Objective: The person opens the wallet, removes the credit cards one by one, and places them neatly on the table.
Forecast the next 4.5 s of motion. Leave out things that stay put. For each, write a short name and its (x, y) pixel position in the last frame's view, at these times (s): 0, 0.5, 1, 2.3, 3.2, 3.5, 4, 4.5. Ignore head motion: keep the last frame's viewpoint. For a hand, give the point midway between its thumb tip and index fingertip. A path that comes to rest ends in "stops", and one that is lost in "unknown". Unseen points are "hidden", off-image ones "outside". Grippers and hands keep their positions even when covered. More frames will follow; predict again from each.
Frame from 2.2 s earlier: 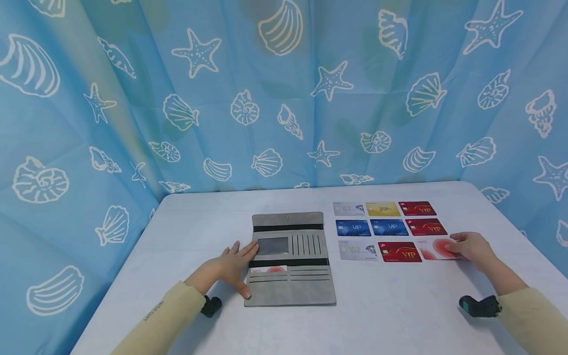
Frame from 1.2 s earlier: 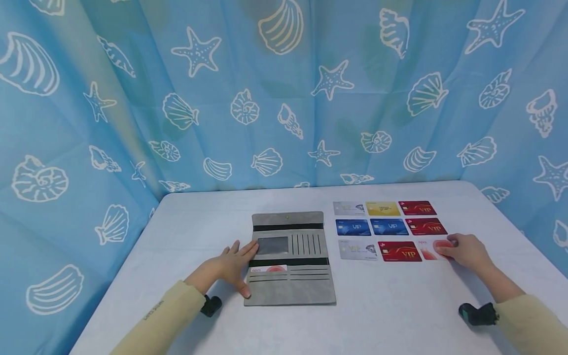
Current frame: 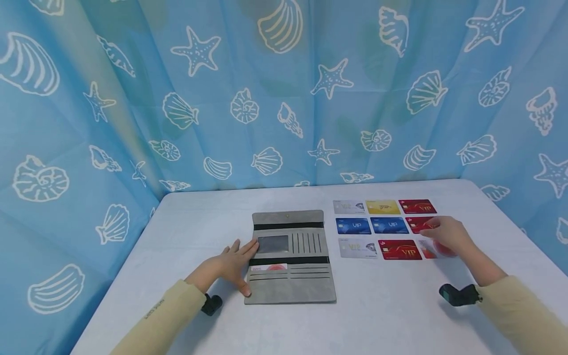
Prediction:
right hand: (422, 228) (381, 222) (350, 224) (300, 246) (291, 259) (289, 261) stops

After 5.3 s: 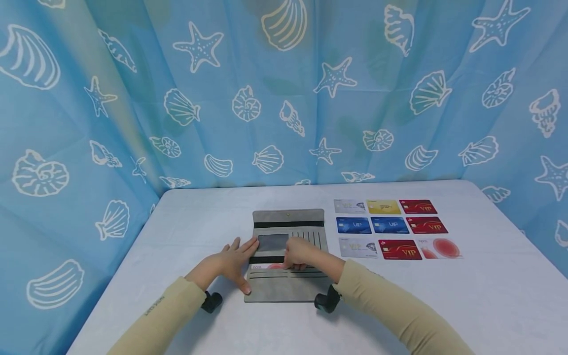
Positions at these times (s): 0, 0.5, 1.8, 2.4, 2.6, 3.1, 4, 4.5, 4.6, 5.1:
white card with red circles: (269, 266) (269, 266) (270, 260) (269, 259) (269, 259) (272, 252) (304, 244) (330, 246) (335, 247) (349, 255)
right hand: (290, 262) (289, 262) (288, 255) (286, 250) (285, 249) (287, 241) (319, 233) (342, 234) (347, 235) (361, 243)

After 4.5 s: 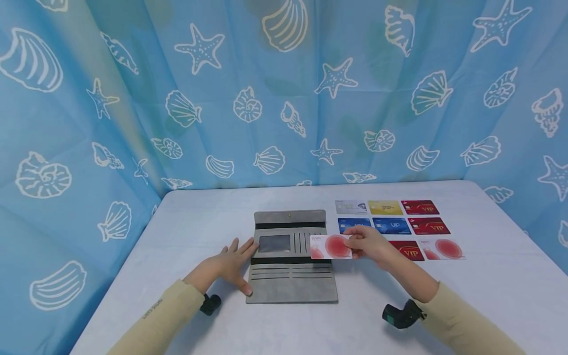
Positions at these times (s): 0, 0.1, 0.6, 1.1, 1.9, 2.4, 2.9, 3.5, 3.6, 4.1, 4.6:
white card with red circles: (331, 247) (336, 247) (350, 255) (358, 263) (364, 272) stops
right hand: (344, 235) (348, 236) (363, 244) (371, 251) (377, 260) (378, 264) (376, 266) stops

